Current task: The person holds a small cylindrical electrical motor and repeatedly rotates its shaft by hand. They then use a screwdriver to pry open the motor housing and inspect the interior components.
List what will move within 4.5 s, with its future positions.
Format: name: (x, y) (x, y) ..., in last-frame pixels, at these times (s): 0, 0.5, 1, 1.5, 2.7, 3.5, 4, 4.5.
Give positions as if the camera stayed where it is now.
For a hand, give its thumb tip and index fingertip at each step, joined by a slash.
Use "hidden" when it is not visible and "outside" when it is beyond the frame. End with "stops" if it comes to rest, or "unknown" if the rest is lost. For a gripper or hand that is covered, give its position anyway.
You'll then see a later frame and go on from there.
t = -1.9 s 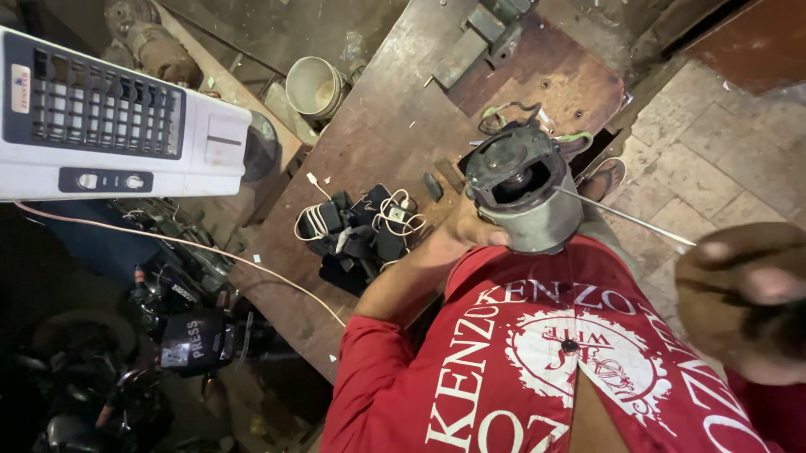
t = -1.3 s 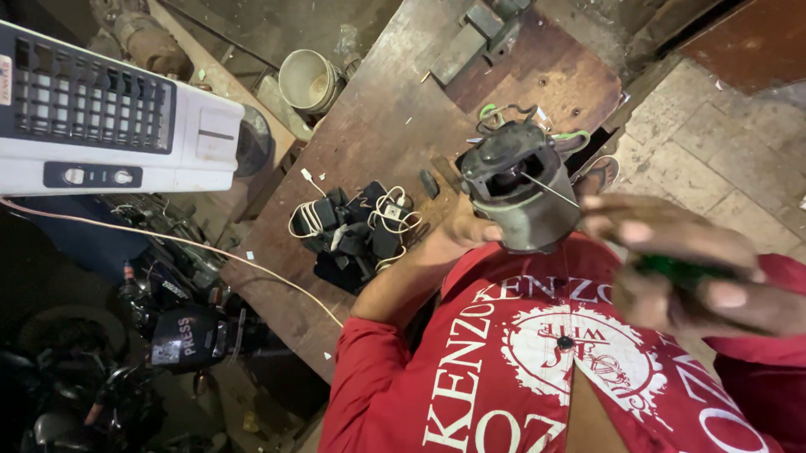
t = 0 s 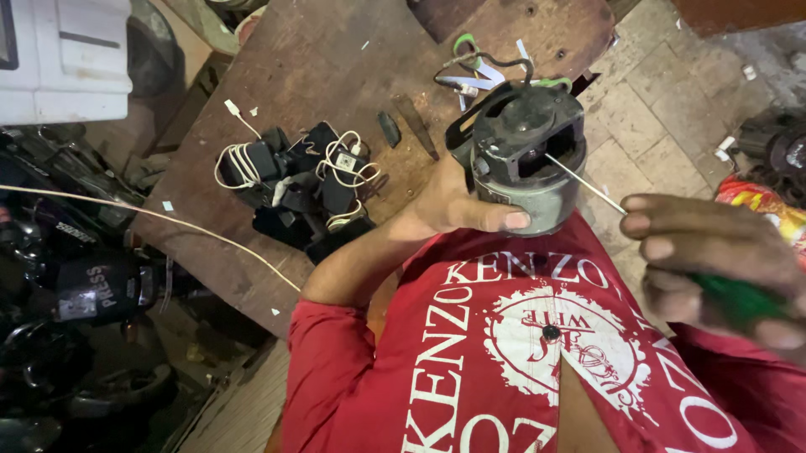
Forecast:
grey cylindrical electric motor: (526, 157) (536, 166) (534, 187) (532, 191) (629, 159) (653, 167) stops
green-handled screwdriver: (661, 245) (675, 200) (682, 221) (736, 256) hidden hidden hidden hidden
left hand: (518, 224)/(532, 126) (518, 240)/(539, 143) (499, 266)/(541, 181) (492, 267)/(553, 184) (556, 278)/(601, 150) (559, 295)/(616, 198) (568, 298)/(609, 178) (566, 291)/(602, 178)
right hand: (660, 300)/(656, 246) (692, 274)/(742, 228) (710, 280)/(764, 248) (696, 271)/(703, 241) (619, 244)/(663, 191) (645, 243)/(672, 198) (656, 243)/(678, 198) (666, 245)/(683, 200)

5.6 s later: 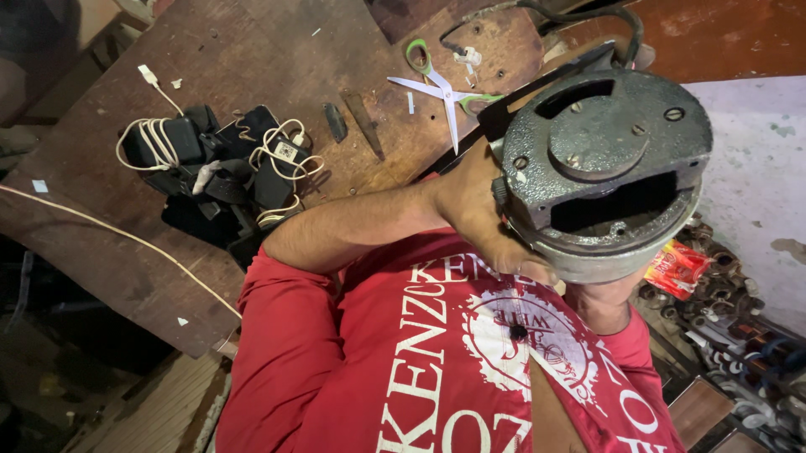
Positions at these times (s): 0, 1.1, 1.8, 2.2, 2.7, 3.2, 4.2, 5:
grey cylindrical electric motor: (602, 174) (598, 172) (601, 172) (607, 174) (607, 172) (595, 168) (594, 172) (538, 163)
left hand: (535, 277)/(586, 165) (534, 277)/(583, 174) (539, 277)/(588, 150) (544, 280)/(594, 148) (539, 280)/(593, 166) (533, 268)/(584, 156) (539, 274)/(585, 166) (517, 256)/(557, 169)
right hand: (619, 249)/(620, 209) (620, 248)/(606, 211) (603, 241)/(602, 205) (600, 236)/(605, 199) (595, 235)/(608, 197) (572, 243)/(594, 204) (556, 248)/(571, 225) (548, 220)/(565, 176)

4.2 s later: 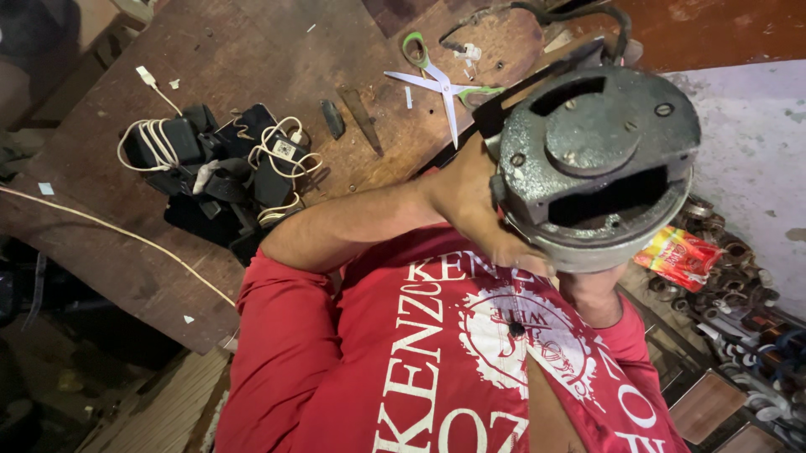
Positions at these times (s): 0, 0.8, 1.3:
grey cylindrical electric motor: (596, 167) (538, 159) (492, 111)
left hand: (538, 272)/(584, 162) (517, 254)/(556, 165) (466, 167)/(492, 39)
right hand: (559, 244)/(574, 221) (549, 216)/(567, 171) (553, 146)/(532, 141)

